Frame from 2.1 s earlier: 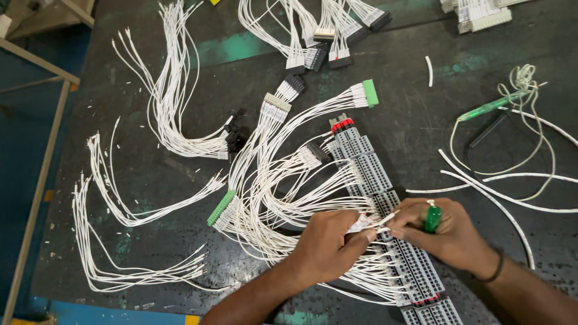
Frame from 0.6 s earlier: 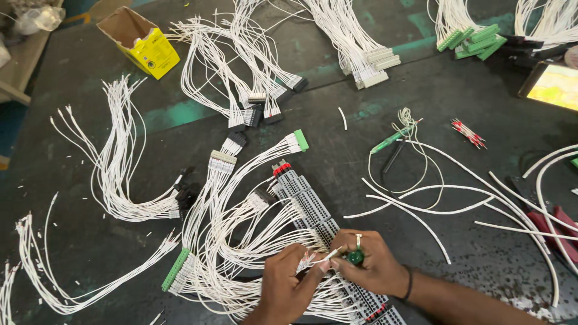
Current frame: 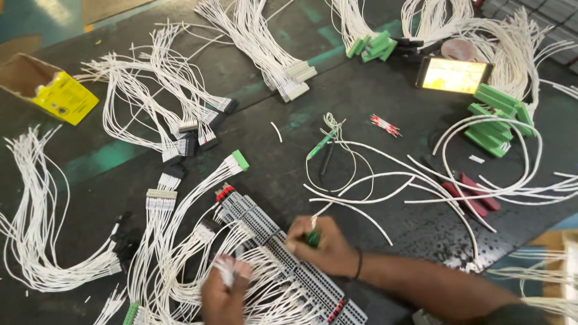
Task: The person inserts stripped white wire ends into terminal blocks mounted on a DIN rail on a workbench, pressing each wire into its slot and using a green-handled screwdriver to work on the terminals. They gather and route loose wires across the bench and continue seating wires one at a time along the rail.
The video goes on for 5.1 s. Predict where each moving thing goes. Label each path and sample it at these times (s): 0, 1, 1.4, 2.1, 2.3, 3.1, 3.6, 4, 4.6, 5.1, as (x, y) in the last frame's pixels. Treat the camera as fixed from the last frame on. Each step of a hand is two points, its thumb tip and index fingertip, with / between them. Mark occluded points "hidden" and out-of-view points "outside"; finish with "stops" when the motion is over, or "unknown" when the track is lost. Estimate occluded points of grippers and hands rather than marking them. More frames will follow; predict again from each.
green-handled screwdriver: (312, 238) (332, 247) (330, 250) (328, 238) (328, 240) (321, 253) (324, 250) (319, 248) (316, 242) (337, 213)
bunch of white wires with stripped ends: (225, 270) (268, 271) (272, 268) (270, 265) (271, 266) (266, 271) (263, 274) (262, 272) (260, 269) outside
left hand: (249, 265)/(250, 270) (275, 279)/(267, 278) (277, 279)/(263, 288) (276, 275)/(268, 276) (277, 276)/(266, 280) (278, 278)/(275, 272) (276, 277)/(271, 272) (271, 274)/(265, 275) (273, 272)/(267, 270) outside
right hand: (289, 252)/(289, 251) (308, 263)/(302, 258) (307, 268)/(304, 263) (305, 262)/(302, 258) (306, 262)/(301, 259) (300, 267)/(294, 262) (302, 265)/(298, 259) (299, 264)/(295, 259) (299, 261)/(294, 256) (327, 224)/(310, 218)

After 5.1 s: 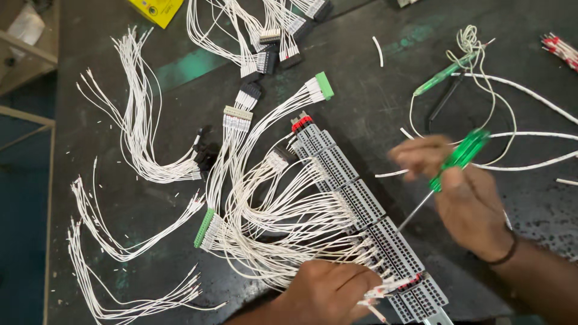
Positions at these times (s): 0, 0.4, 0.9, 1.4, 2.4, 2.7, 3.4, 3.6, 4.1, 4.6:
green-handled screwdriver: (449, 172) (405, 227) (392, 253) (386, 307) (402, 185) (391, 210) (389, 220) (383, 235) (389, 253) (393, 267)
bunch of white wires with stripped ends: (377, 291) (378, 286) (378, 286) (372, 301) (343, 245) (348, 251) (362, 277) (361, 275) (365, 268) (371, 278)
left hand: (372, 302)/(371, 282) (370, 301)/(376, 274) (374, 295)/(378, 270) (370, 302)/(377, 272) (345, 256)/(357, 239) (357, 258)/(362, 247) (363, 283)/(363, 268) (362, 283)/(362, 268) (367, 275)/(363, 264) (364, 280)/(369, 260)
right hand: (431, 182)/(405, 169) (401, 254)/(400, 191) (395, 271)/(375, 241) (395, 303)/(375, 281) (411, 216)/(391, 209) (388, 242)/(381, 231) (394, 239)/(384, 196) (388, 250)/(371, 215) (384, 255)/(373, 231) (392, 288)/(383, 273)

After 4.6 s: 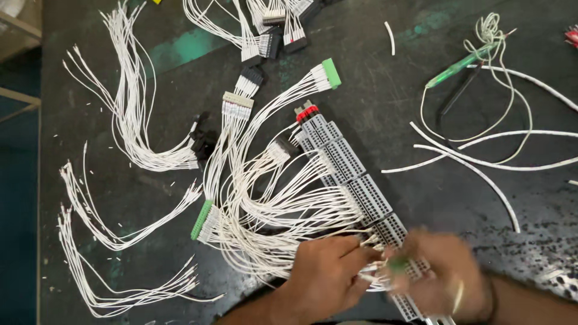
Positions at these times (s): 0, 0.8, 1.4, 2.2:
green-handled screwdriver: (396, 264) (366, 196) (355, 208) (381, 196)
bunch of white wires with stripped ends: (373, 274) (333, 250) (323, 221) (341, 236)
left hand: (366, 275)/(372, 256) (348, 250)/(360, 238) (336, 227)/(353, 175) (360, 240)/(354, 230)
right hand: (393, 284)/(386, 270) (383, 218)/(373, 216) (350, 237)/(345, 211) (379, 236)/(383, 223)

